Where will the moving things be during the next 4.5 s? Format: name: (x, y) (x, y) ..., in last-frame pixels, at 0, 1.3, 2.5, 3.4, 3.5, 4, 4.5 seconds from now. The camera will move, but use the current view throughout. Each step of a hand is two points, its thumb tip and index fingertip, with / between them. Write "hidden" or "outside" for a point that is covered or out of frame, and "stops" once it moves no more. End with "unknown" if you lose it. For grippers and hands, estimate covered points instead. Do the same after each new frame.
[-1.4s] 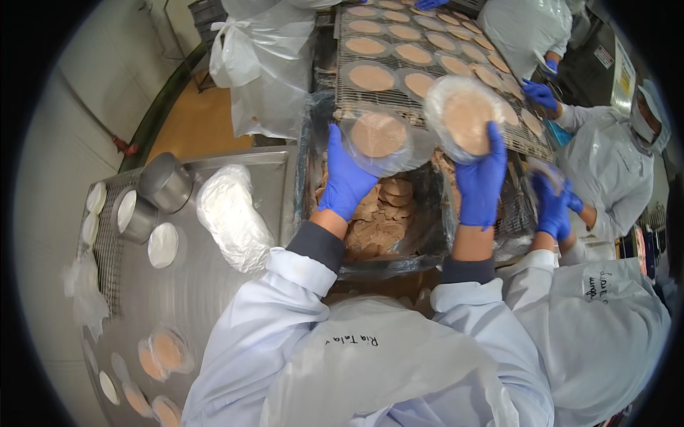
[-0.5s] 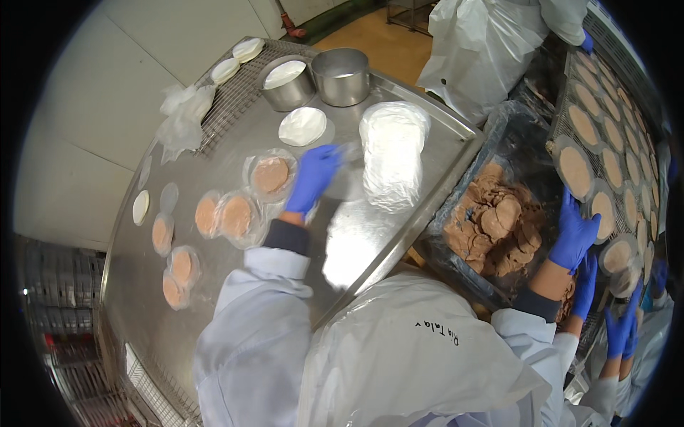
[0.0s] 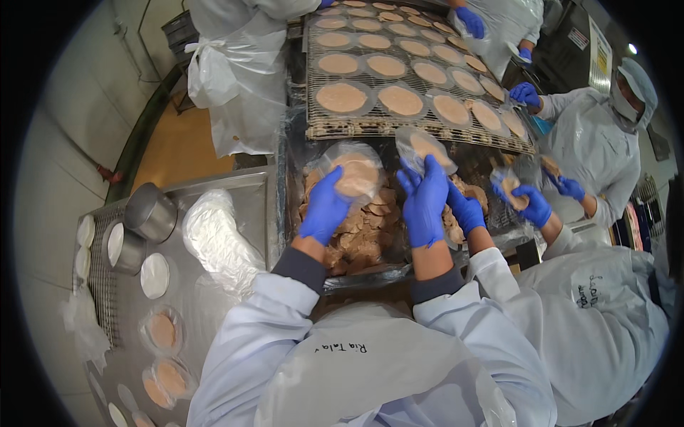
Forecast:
patty stack on plastic sheets: (356, 174) (295, 175) hidden (190, 414) stops
patty stack on plastic sheets: hidden (353, 104) (350, 157) (341, 194) (342, 190) (412, 119) (433, 123)
left hand: (339, 167)/(350, 164) (280, 171)/(294, 162) (172, 337)/(173, 332) (308, 228)/(306, 204) (257, 275)/(244, 256) (292, 186)/(293, 176) (302, 145)/(339, 131)
right hand: (431, 158)/(428, 153) (344, 138)/(355, 120) (370, 161)/(362, 150) (375, 171)/(336, 178) (376, 165)/(336, 173) (429, 142)/(454, 125) (465, 126)/(444, 114)

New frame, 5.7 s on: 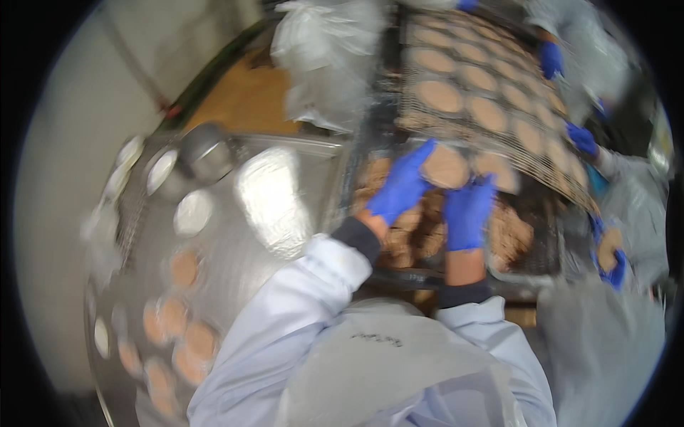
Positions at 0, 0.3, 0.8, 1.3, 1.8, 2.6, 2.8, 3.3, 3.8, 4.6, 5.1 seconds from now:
patty stack on plastic sheets: (445, 165) (420, 173) (442, 140) (459, 163) (439, 133) (139, 288) stops
patty stack on plastic sheets: hidden hidden hidden hidden (493, 148) (436, 163) (438, 180) (484, 179) (498, 124) (508, 162) (263, 215)
left hand: (428, 144)/(441, 148) (405, 158)/(413, 158) (428, 143)/(428, 136) (396, 167)/(398, 144) (426, 151)/(420, 127) (258, 225)/(258, 216) (296, 229)/(298, 222) (443, 155)/(440, 137) (362, 139)/(378, 134) (401, 156)/(406, 149) (255, 225)/(262, 211)
right hand: (492, 173)/(472, 156) (521, 149)/(510, 140) (514, 169)/(485, 160) (494, 155)/(459, 135) (509, 176)/(497, 169) (444, 167)/(435, 158) (451, 177)/(439, 170) (484, 183)/(478, 175) (521, 142)/(513, 131) (527, 171)/(513, 159) (404, 145)/(393, 137)

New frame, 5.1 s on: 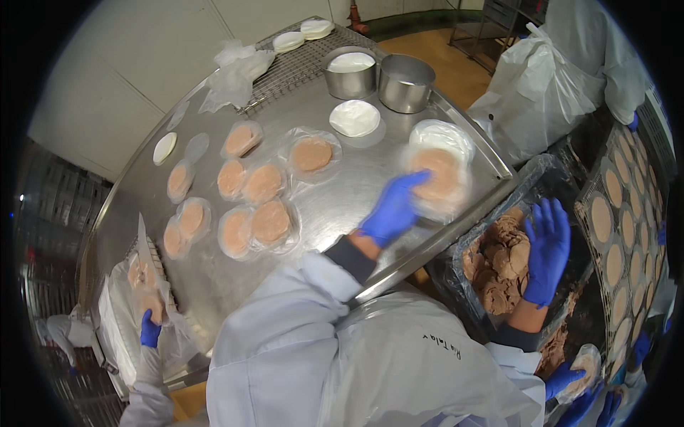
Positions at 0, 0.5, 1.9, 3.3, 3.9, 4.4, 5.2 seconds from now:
patty stack on plastic sheets: (436, 176) (217, 207) (217, 207) (217, 207) (217, 207) (217, 207) hidden
patty stack on plastic sheets: hidden (590, 241) (560, 209) (326, 193) (333, 203) stops
patty stack on plastic sheets: hidden hidden hidden (543, 241) (602, 281) (542, 257) (593, 285)
left hand: (421, 177)/(429, 171) (505, 188)/(507, 179) (563, 213)/(568, 207) (328, 187)/(324, 174) (572, 229)/(574, 227) (529, 234)/(532, 220) (571, 254)/(577, 231)
right hand: (565, 221)/(558, 207) (610, 293)/(606, 276) (593, 301)/(589, 273) (541, 240)/(544, 239) (603, 299)/(602, 278) (572, 284)/(564, 258) (597, 300)/(597, 286)

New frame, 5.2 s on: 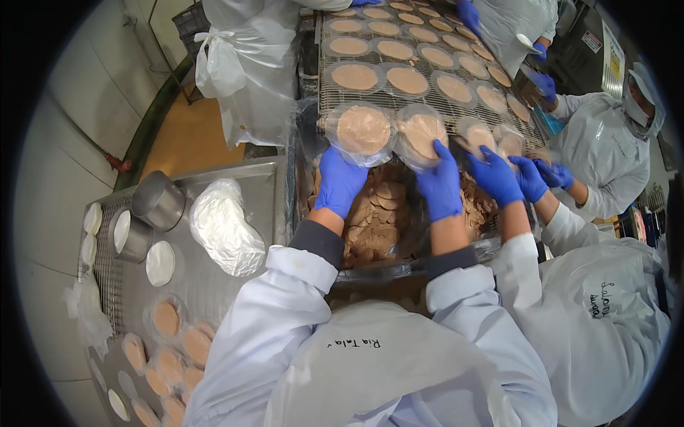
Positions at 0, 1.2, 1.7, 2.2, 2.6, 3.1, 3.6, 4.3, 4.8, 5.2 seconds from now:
patty stack on plastic sheets: (422, 136) (178, 412) stops
patty stack on plastic sheets: hidden (384, 113) (354, 181) (349, 139) (330, 165) (359, 185) (357, 132) (144, 344) stops
patty stack on plastic sheets: hidden hidden hidden hidden hidden (415, 108) (418, 143) (441, 97) (430, 145) (378, 145)
left hand: (368, 151)/(353, 131) (172, 313)/(170, 307) (340, 170)/(351, 165) (318, 120)/(343, 116) (330, 156)/(339, 150) (342, 168)/(357, 165) (350, 134)/(355, 130) (182, 235)/(176, 227) (350, 150)/(352, 137) (255, 255)/(255, 243)
right hand: (438, 139)/(427, 130) (424, 119)/(406, 114) (418, 149)/(408, 145) (442, 138)/(420, 132) (406, 157)/(394, 147) (380, 162)/(381, 153) (439, 128)/(415, 123) (418, 107)/(444, 85) (429, 151)/(428, 138) (415, 144)/(392, 130)

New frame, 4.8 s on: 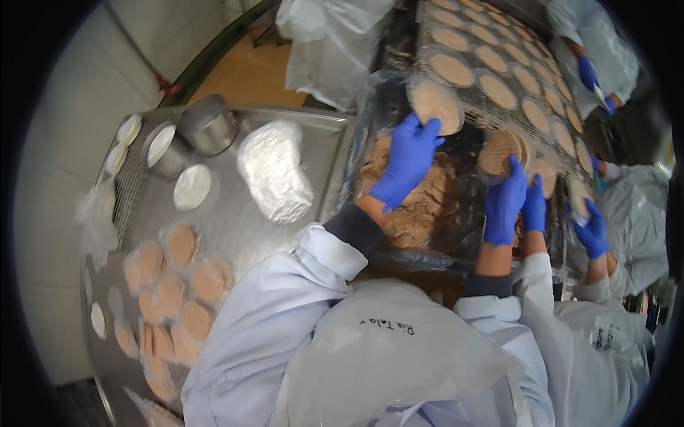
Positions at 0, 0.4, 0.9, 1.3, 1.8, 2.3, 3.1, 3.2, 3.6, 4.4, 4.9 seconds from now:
patty stack on plastic sheets: (502, 153) (462, 134) (499, 124) (538, 139) (219, 215) (159, 376) stops
patty stack on plastic sheets: hidden hidden hidden hidden hidden (463, 117) (403, 127) (427, 125) (398, 137) (454, 105) (230, 208)
patty stack on plastic sheets: hidden hidden hidden hidden hidden hidden hidden hidden (502, 91) (505, 131) (473, 153)
left hand: (437, 128)/(440, 117) (300, 201)/(304, 189) (380, 124)/(375, 111) (409, 114)/(439, 109) (238, 206)/(241, 194) (327, 144)/(330, 136) (400, 107)/(413, 106) (421, 96)/(434, 99) (388, 127)/(398, 124) (454, 117)/(454, 104) (222, 224)/(235, 209)
right hand: (502, 158)/(501, 145) (498, 145)/(477, 125) (499, 145)/(493, 139) (557, 155)/(543, 139) (451, 118)/(438, 117) (510, 137)/(489, 125) (525, 144)/(509, 130) (523, 153)/(504, 140) (532, 139)/(508, 122) (520, 140)/(501, 127) (465, 158)/(470, 154)

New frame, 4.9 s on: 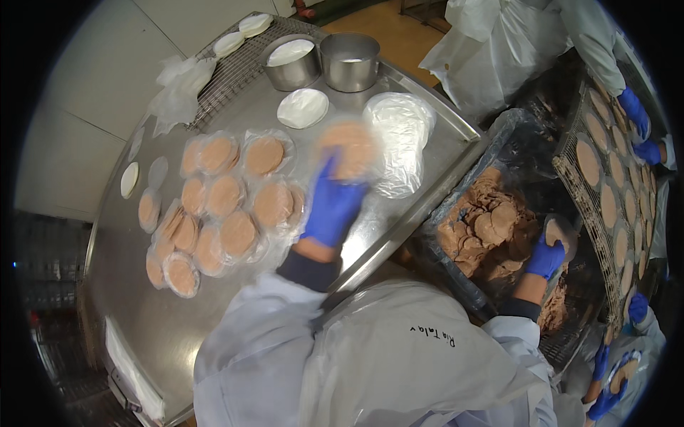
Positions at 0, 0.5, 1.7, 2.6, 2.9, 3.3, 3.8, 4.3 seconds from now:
patty stack on plastic sheets: (347, 152) (274, 202) (274, 202) (274, 202) (274, 202) (274, 202) hidden hidden
patty stack on plastic sheets: (557, 235) (553, 206) (543, 225) (478, 168) (192, 167) hidden hidden hidden
patty stack on plastic sheets: hidden hidden hidden hidden (581, 184) (571, 207) (513, 183) (552, 182)
patty on plastic sheet: hidden hidden hidden hidden hidden (592, 249) (609, 218) (577, 244)
left hand: (330, 161)/(348, 155) (473, 146)/(480, 144) (482, 155)/(487, 150) (464, 159)/(472, 155) (196, 160)/(204, 149) (555, 189)/(557, 192) (528, 168)/(533, 175) (561, 184)/(562, 185)
right hand: (551, 236)/(555, 235) (578, 219)/(572, 203) (576, 251)/(566, 225) (573, 209)/(558, 190) (595, 240)/(581, 225) (593, 262)/(588, 239) (603, 241)/(598, 225) (587, 265)/(582, 237)

